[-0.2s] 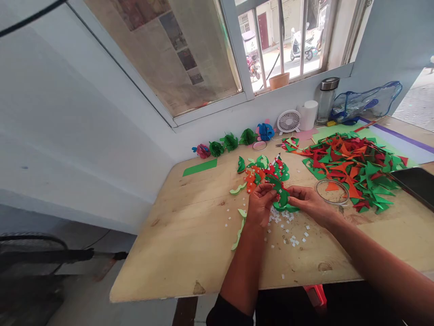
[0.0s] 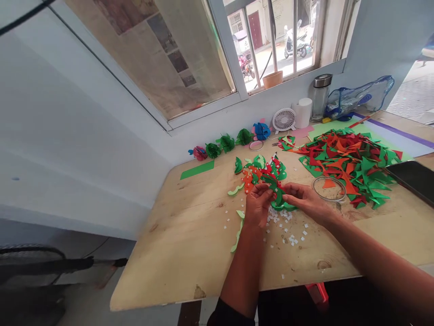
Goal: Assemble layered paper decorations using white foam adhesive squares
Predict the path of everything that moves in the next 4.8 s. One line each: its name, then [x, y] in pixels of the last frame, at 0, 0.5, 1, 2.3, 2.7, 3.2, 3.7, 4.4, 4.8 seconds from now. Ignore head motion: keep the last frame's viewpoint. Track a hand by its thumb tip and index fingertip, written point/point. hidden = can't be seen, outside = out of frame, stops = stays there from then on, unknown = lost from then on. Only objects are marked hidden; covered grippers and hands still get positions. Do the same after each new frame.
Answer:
green layered paper tree with white adhesive squares: [275, 189] [278, 190] [284, 194] [284, 181] [279, 183] [274, 195] [272, 197] [275, 190] [279, 191]
left hand: [275, 191]/[268, 188] [279, 190]/[271, 189] [280, 189]/[276, 188] [288, 194]/[282, 192] [276, 188]/[271, 180] [269, 186]/[266, 181] [263, 185]/[262, 189] [276, 190]/[273, 187] [277, 191]/[276, 187]
right hand: [282, 197]/[277, 195] [281, 193]/[281, 194] [285, 187]/[287, 187] [287, 186]/[288, 186] [284, 191]/[285, 190] [279, 199]/[280, 200] [278, 202]/[279, 203] [280, 194]/[281, 198] [287, 189]/[279, 187]

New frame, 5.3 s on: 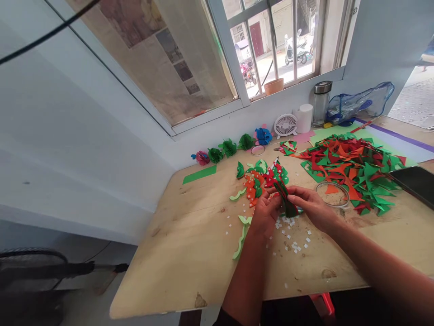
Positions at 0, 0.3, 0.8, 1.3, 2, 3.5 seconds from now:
left hand: [281, 195]/[280, 189] [278, 192]/[281, 187] [282, 196]/[280, 188] [290, 201]/[283, 193] [284, 198]/[280, 191] [291, 199]/[288, 200]

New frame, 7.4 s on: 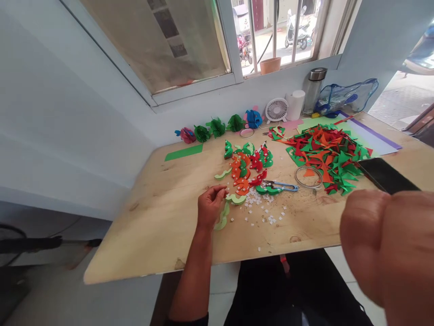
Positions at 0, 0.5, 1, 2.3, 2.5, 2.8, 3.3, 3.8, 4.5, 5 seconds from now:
red paper tree cutout with white adhesive squares: [258, 178] [258, 178] [258, 178] [270, 184] [271, 184] [271, 185] [271, 184] [269, 172] [267, 172] [266, 171]
left hand: [225, 193]/[226, 190] [249, 187]/[249, 186] [249, 183]/[252, 181] [258, 170]/[254, 168] [261, 169]/[254, 165] [255, 168]/[253, 168] [258, 168]/[255, 166] [255, 169]/[251, 166] [257, 180]/[261, 179] [263, 182]/[266, 180]

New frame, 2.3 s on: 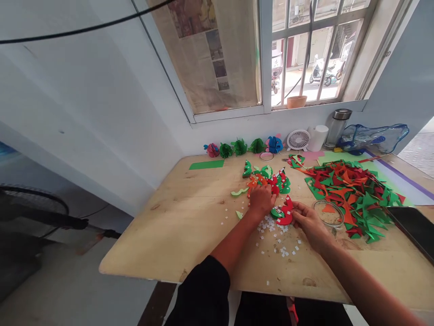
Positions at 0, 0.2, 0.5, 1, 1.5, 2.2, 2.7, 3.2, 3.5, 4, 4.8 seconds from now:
red paper tree cutout with white adhesive squares: [286, 212] [288, 212] [287, 213] [288, 212] [287, 200] [284, 199] [283, 198] [284, 195] [283, 202] [280, 203] [280, 204]
left hand: [275, 195]/[271, 193] [277, 194]/[271, 189] [272, 193]/[270, 192] [275, 193]/[272, 190] [272, 193]/[268, 190] [274, 206]/[278, 205] [279, 209]/[282, 208] [283, 210]/[287, 207] [277, 200]/[278, 197] [279, 200]/[279, 200] [280, 200]/[278, 202]
right hand: [287, 212]/[284, 206] [289, 212]/[286, 207] [288, 212]/[285, 206] [288, 210]/[286, 206] [286, 200]/[284, 195] [284, 199]/[283, 195] [283, 197]/[281, 196] [283, 196]/[281, 195] [283, 197]/[281, 195] [281, 201]/[279, 193] [279, 202]/[279, 195]

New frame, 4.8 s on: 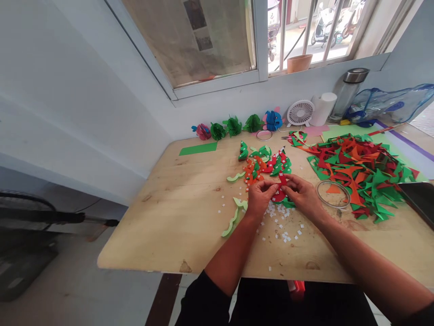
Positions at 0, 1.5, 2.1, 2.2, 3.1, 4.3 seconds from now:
left hand: [281, 185]/[279, 187] [279, 193]/[280, 195] [278, 195]/[282, 197] [278, 196]/[282, 198] [278, 197]/[280, 199] [278, 197]/[278, 198]
right hand: [281, 187]/[280, 178] [286, 184]/[282, 180] [284, 187]/[276, 182] [283, 187]/[276, 183] [285, 186]/[280, 186] [284, 186]/[279, 188]

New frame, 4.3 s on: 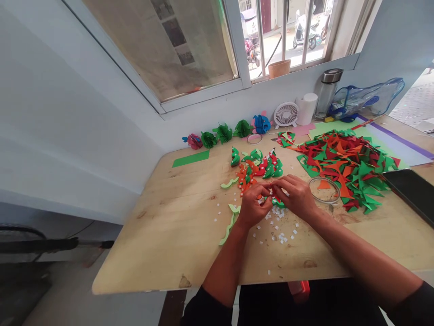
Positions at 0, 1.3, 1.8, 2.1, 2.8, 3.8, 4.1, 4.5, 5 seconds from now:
red paper tree cutout with white adhesive squares: [271, 191] [266, 192] [265, 192] [270, 193] [273, 201] [266, 188] [268, 184] [264, 185] [264, 187]
left hand: [270, 199]/[270, 200] [265, 190]/[265, 192] [264, 187]/[262, 190] [270, 192]/[268, 194] [276, 197]/[272, 198] [266, 186]/[265, 186] [267, 187]/[267, 186] [264, 184]/[262, 184] [263, 186]/[261, 185]

